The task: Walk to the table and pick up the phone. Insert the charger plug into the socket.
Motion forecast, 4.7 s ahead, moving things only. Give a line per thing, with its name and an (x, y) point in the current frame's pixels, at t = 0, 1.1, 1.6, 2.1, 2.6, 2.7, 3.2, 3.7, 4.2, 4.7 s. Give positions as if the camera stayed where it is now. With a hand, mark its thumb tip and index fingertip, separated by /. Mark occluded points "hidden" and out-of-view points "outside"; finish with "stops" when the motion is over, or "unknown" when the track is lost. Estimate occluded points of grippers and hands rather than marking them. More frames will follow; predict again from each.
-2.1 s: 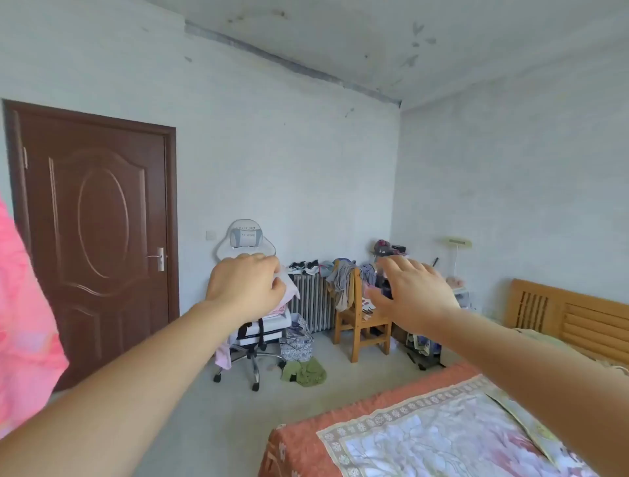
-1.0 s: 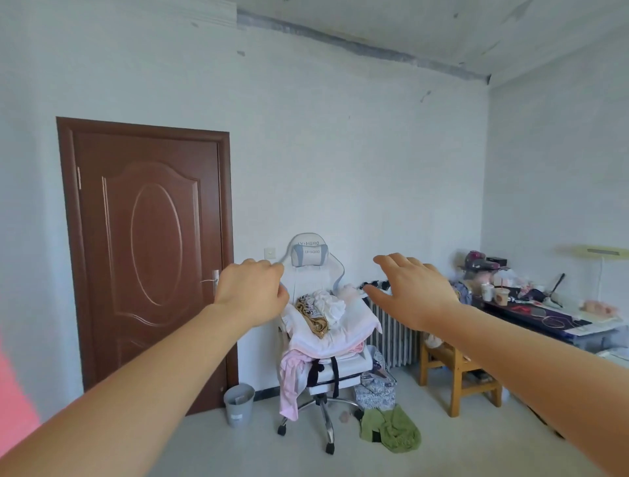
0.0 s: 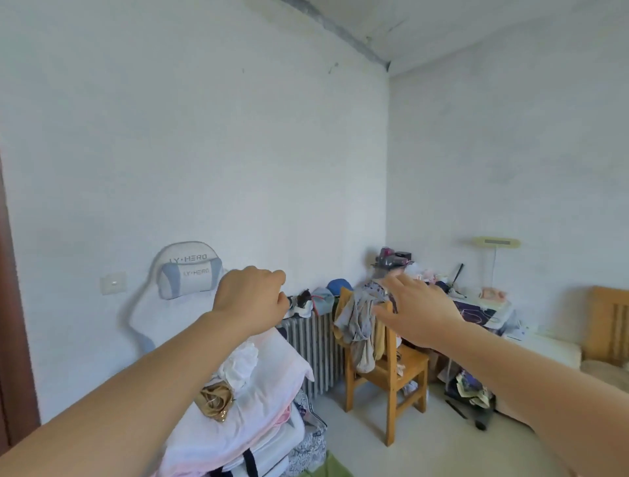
left hand: (280, 285)/(278, 279) (464, 267)/(463, 265) (473, 261)/(472, 259) (483, 263)/(482, 261) (496, 263)/(496, 259) (493, 264)/(491, 263) (466, 275)/(463, 275) (454, 294)/(449, 296) (457, 304)/(448, 305) (461, 306)/(447, 306)
right hand: (371, 302)/(379, 281) (527, 273)/(540, 263) (517, 263)/(526, 256) (523, 265)/(532, 261) (531, 262)/(537, 259) (526, 263)/(532, 260) (495, 276)/(498, 275) (482, 295)/(485, 296) (481, 304)/(488, 303) (480, 305)/(490, 305)

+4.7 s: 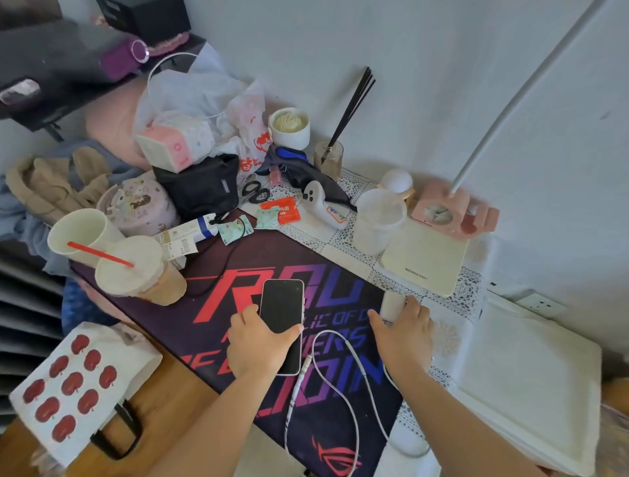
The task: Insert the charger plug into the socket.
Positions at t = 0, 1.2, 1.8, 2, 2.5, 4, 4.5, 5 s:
black smartphone: (281, 327) (326, 310) (445, 308) (489, 319) (527, 337) (481, 338) stops
white charger plug: (392, 306) (417, 308) (571, 345) (622, 365) outside (543, 316) stops
white charging cable: (344, 388) (363, 400) (430, 420) (454, 438) (530, 476) (498, 429) stops
left hand: (299, 324)/(256, 308) (342, 312)/(324, 298) (487, 317)/(466, 295) (546, 329)/(523, 306) (573, 302)/(542, 305) (494, 305)/(489, 312) (494, 306)/(499, 313) (494, 303)/(490, 313)
right hand: (372, 309)/(411, 297) (395, 311)/(432, 293) (545, 345)/(599, 330) (597, 360)/outside (609, 359)/outside (545, 313)/(540, 312) (546, 313)/(542, 311) (549, 312)/(545, 310)

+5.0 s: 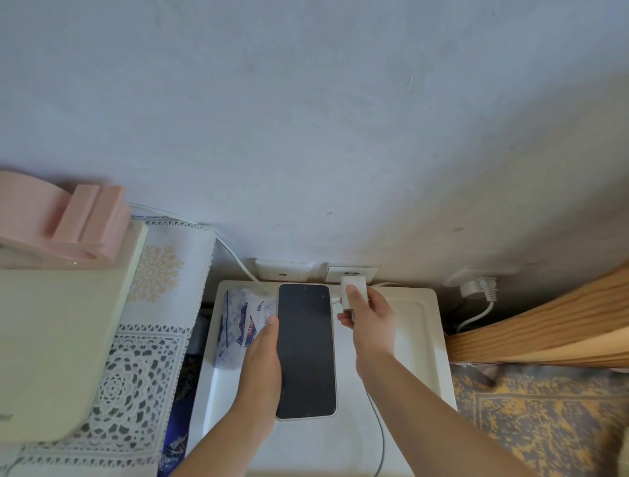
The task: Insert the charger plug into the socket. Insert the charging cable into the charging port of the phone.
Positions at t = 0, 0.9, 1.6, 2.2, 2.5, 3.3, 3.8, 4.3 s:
black smartphone: (306, 351) (298, 347) (303, 339) (274, 372) (248, 377) (89, 388) (75, 407) (156, 354)
white charging cable: (381, 433) (380, 421) (306, 460) (306, 460) (306, 460) (306, 460) (276, 471) outside
left hand: (272, 317)/(285, 325) (265, 314)/(279, 316) (264, 306)/(277, 309) (233, 328)/(276, 348) (202, 330)/(247, 355) outside/(78, 360) outside/(63, 370) (86, 328)/(149, 322)
right hand: (354, 285)/(351, 284) (351, 279)/(351, 281) outside/(343, 443) outside outside outside outside outside

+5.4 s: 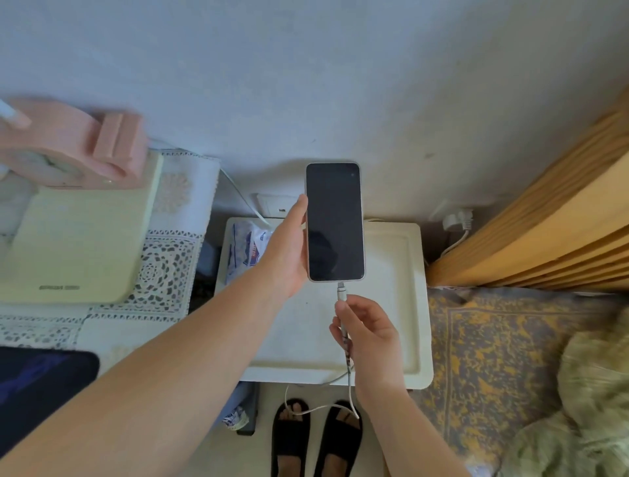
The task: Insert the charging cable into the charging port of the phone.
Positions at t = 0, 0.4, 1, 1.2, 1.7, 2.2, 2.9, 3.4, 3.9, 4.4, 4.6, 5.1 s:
black smartphone: (335, 222) (323, 224) (326, 229) (334, 233) (338, 248) (334, 254) (334, 259) (333, 260) (332, 260) (336, 261) (338, 262) (320, 297)
white charging cable: (339, 398) (333, 405) (326, 406) (326, 407) (325, 407) (326, 408) (326, 409) (325, 409) (325, 409) (325, 411) (326, 411) (315, 420)
left hand: (308, 197)/(329, 210) (295, 199)/(316, 211) (298, 206)/(316, 219) (308, 209)/(327, 223) (312, 225)/(332, 236) (310, 231)/(333, 245) (308, 234)/(330, 247) (308, 236)/(330, 251) (307, 238)/(329, 250) (310, 238)/(330, 248) (313, 239)/(331, 249) (299, 272)/(317, 284)
right hand: (339, 302)/(337, 302) (324, 300)/(322, 303) (323, 302)/(320, 303) (326, 305)/(321, 308) (328, 322)/(322, 323) (325, 327)/(321, 330) (325, 332)/(323, 332) (324, 333)/(321, 334) (325, 333)/(319, 334) (328, 333)/(323, 334) (329, 333)/(325, 335) (326, 349)/(353, 323)

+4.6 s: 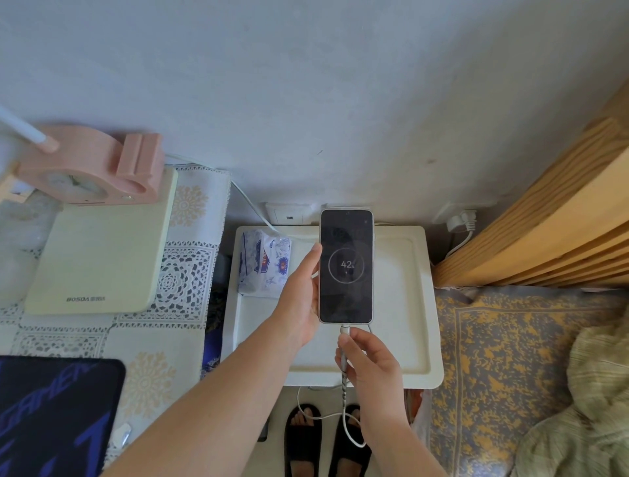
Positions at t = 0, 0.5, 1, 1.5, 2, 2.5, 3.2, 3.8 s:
black smartphone: (347, 267) (331, 301) (329, 315) (373, 320) (358, 319) (320, 316) (319, 300) (317, 303)
white charging cable: (338, 415) (328, 423) (323, 423) (336, 412) (326, 411) (367, 361) (366, 367) (363, 367)
left hand: (322, 245)/(340, 254) (310, 278)/(327, 288) (307, 298)/(331, 307) (348, 302)/(375, 314) (338, 308)/(352, 315) (301, 302)/(306, 300) (305, 309)/(308, 287) (301, 318)/(307, 290)
right hand: (341, 335)/(337, 337) (339, 351)/(364, 325) (306, 358)/(352, 318) (345, 362)/(397, 327) (333, 360)/(385, 328) (291, 344)/(341, 323) (305, 335)/(342, 310) (307, 339)/(344, 313)

